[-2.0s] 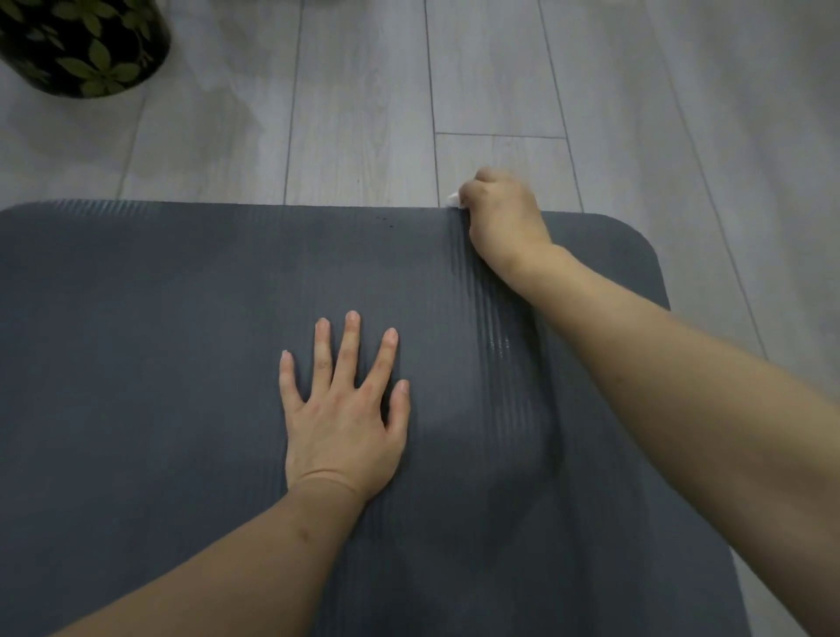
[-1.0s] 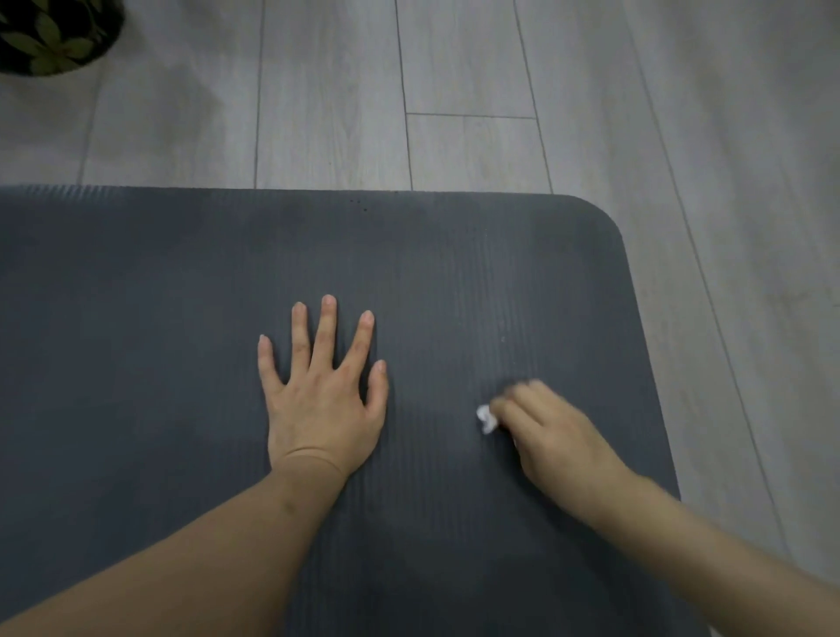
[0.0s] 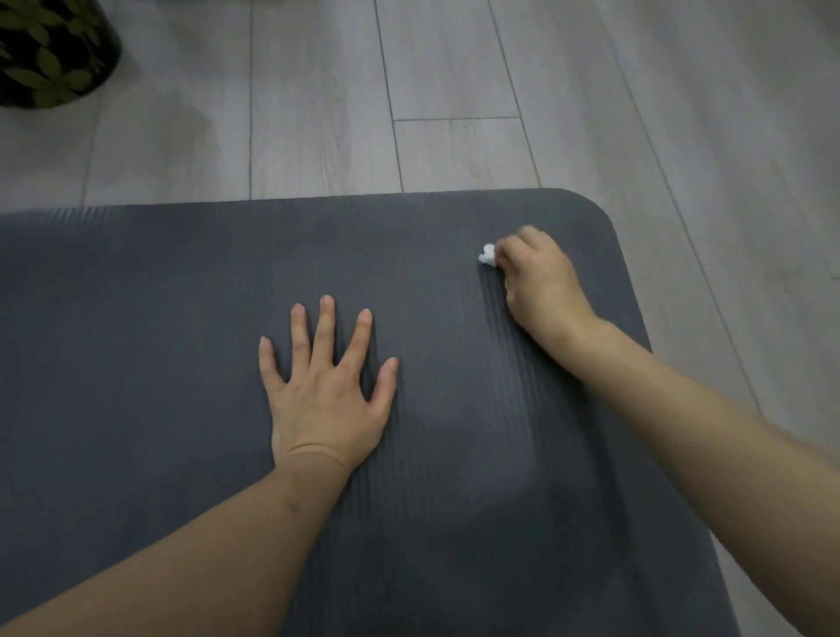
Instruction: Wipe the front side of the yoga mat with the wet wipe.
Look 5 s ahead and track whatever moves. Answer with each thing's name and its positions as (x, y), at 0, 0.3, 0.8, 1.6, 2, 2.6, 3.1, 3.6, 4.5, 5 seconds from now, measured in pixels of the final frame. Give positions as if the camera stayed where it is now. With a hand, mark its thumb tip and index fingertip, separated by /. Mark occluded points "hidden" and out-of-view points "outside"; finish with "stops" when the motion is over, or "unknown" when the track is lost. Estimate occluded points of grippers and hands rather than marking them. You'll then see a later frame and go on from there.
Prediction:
small crumpled white wet wipe: (488, 255) (512, 440) (541, 503) (592, 413) (567, 216) (571, 191) (526, 433) (482, 439) hidden hidden
left hand: (388, 359)/(360, 308) (403, 374)/(396, 332) (409, 364)/(401, 322) (475, 353)/(437, 306) (472, 356)/(434, 309) (468, 356)/(431, 310) (462, 354)/(434, 311) (421, 413)/(432, 355) unknown
right hand: (511, 256)/(509, 266) (535, 416)/(519, 421) (562, 481)/(554, 491) (608, 407)/(585, 409) (584, 222)/(578, 227) (591, 202)/(583, 204) (536, 437)/(528, 439) (497, 445)/(486, 449) unknown

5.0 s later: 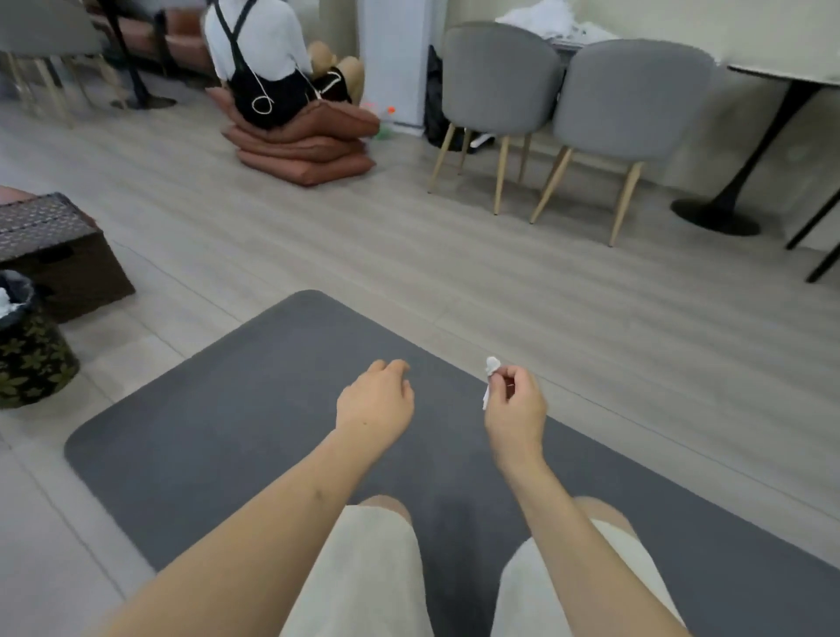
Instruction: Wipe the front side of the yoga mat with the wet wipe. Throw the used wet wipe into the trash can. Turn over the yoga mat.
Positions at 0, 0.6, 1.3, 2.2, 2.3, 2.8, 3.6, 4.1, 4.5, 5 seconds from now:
small crumpled white wet wipe: (491, 372) (728, 451) hidden hidden hidden hidden hidden hidden hidden hidden
dark gray yoga mat: (440, 506) (440, 506) (440, 506) (440, 506) (440, 506) (440, 506) (440, 506) (440, 506) (440, 506) (260, 508)
left hand: (401, 376)/(405, 363) (636, 421)/(646, 415) outside unknown
right hand: (498, 373)/(490, 386) (737, 469)/(720, 464) outside unknown

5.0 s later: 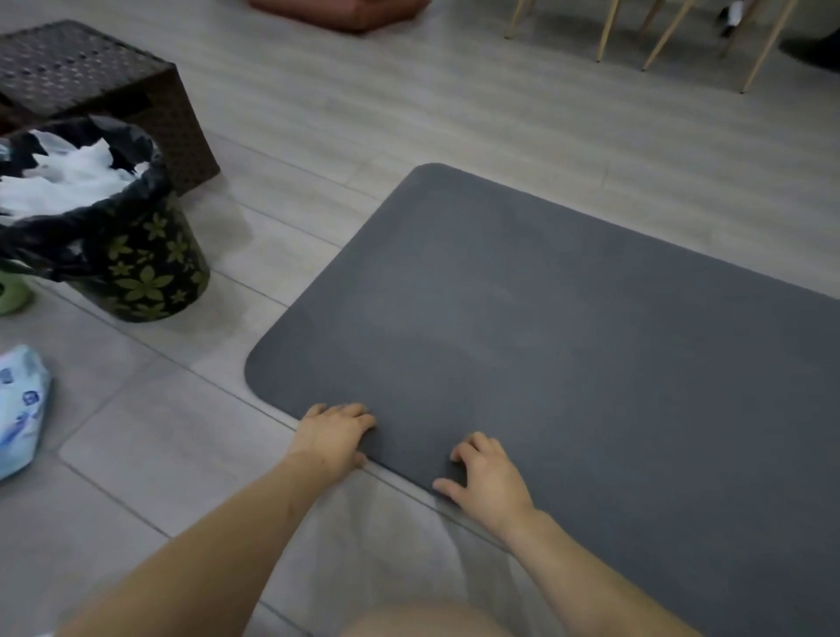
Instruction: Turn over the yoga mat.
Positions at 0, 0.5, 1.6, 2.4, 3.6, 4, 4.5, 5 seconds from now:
left hand: (365, 457)/(375, 421) (365, 435)/(365, 431) outside unknown
right hand: (436, 479)/(452, 458) (452, 474)/(459, 475) outside unknown

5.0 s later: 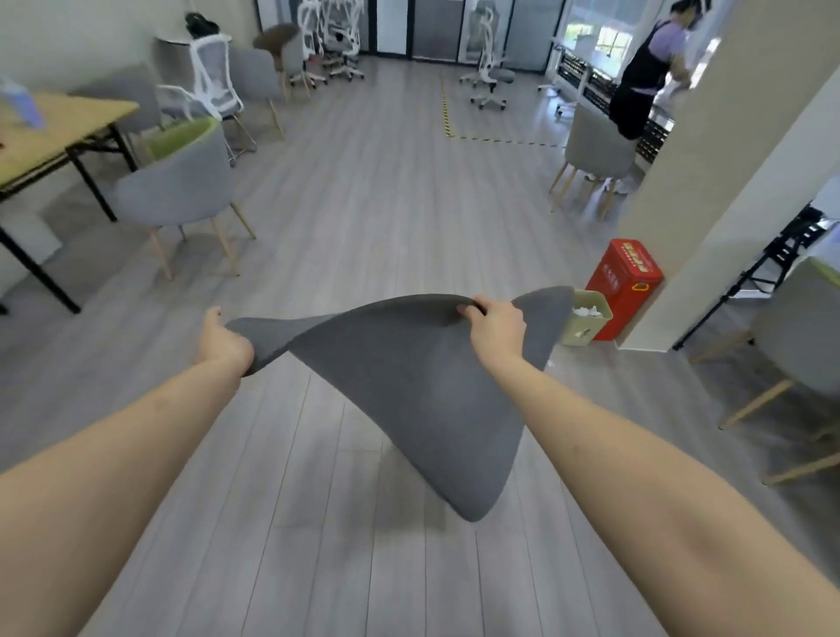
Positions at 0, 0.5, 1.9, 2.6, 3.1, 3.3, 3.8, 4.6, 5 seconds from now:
dark gray yoga mat: (427, 368) (454, 395) (430, 394) (450, 480) (444, 540) (447, 534) (443, 565) (444, 516) (444, 516)
left hand: (234, 338)/(225, 315) (366, 376)/(360, 367) (318, 421)/(322, 398) (400, 602)/(408, 584) outside outside outside outside/(487, 635) (592, 590)/(574, 553)
right hand: (467, 307)/(461, 309) (470, 360)/(467, 366) (495, 352)/(483, 334) (556, 596)/(540, 575) outside outside outside outside (664, 610)/(655, 584)

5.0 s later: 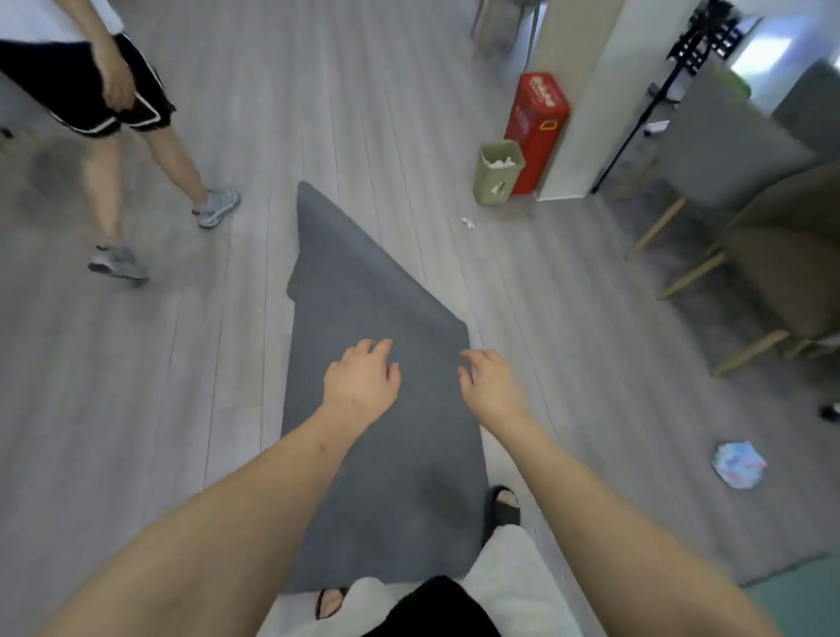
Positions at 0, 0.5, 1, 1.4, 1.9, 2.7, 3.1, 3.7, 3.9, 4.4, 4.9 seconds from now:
dark gray yoga mat: (378, 394) (378, 394) (378, 394) (378, 394) (378, 394) (378, 394) (378, 394) (378, 394) (385, 370) (387, 366) (382, 377)
left hand: (392, 363)/(386, 342) (536, 262)/(519, 247) (539, 186)/(524, 178) (530, 142)/(513, 139) (521, 159)/(500, 161) (510, 229)/(493, 236) (484, 288)/(470, 290) (456, 334)/(437, 318) (472, 333)/(446, 314) (455, 308)/(434, 310) (425, 301)/(426, 310)
right hand: (464, 370)/(465, 356) (601, 254)/(593, 246) (594, 172)/(585, 169) (562, 133)/(552, 132) (524, 136)/(512, 138) (494, 198)/(484, 203) (469, 253)/(461, 256) (437, 299)/(426, 299) (440, 295)/(425, 298) (447, 303)/(427, 295) (424, 309)/(413, 287)

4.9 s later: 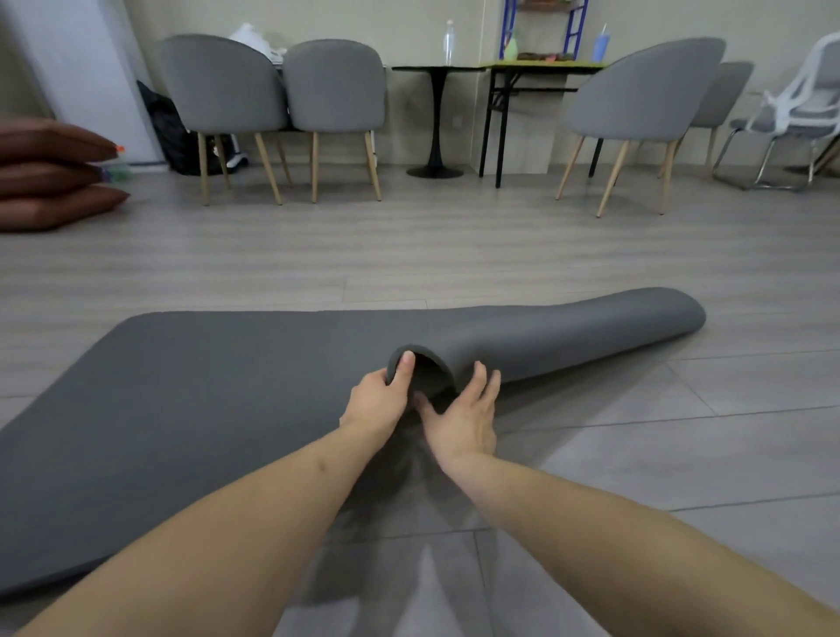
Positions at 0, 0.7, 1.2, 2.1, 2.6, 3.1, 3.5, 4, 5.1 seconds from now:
dark gray yoga mat: (315, 381) (350, 364) (351, 360) (453, 388) (456, 415) (456, 415) (450, 414) (446, 413) (398, 401)
left hand: (408, 350)/(406, 389) (411, 343)/(406, 366) (443, 347)/(435, 344) (492, 477)/(498, 479) (483, 554)/(472, 502) (455, 562)/(443, 510) (412, 535)/(408, 492) (416, 544)/(412, 495) (199, 513)/(194, 488)
right hand: (417, 395)/(478, 366) (535, 392)/(546, 362) (600, 303)/(579, 276) (706, 516)/(704, 487) (618, 543)/(603, 516) (601, 555)/(597, 534) (595, 536)/(585, 532) (595, 511)/(578, 502) (307, 460)/(307, 455)

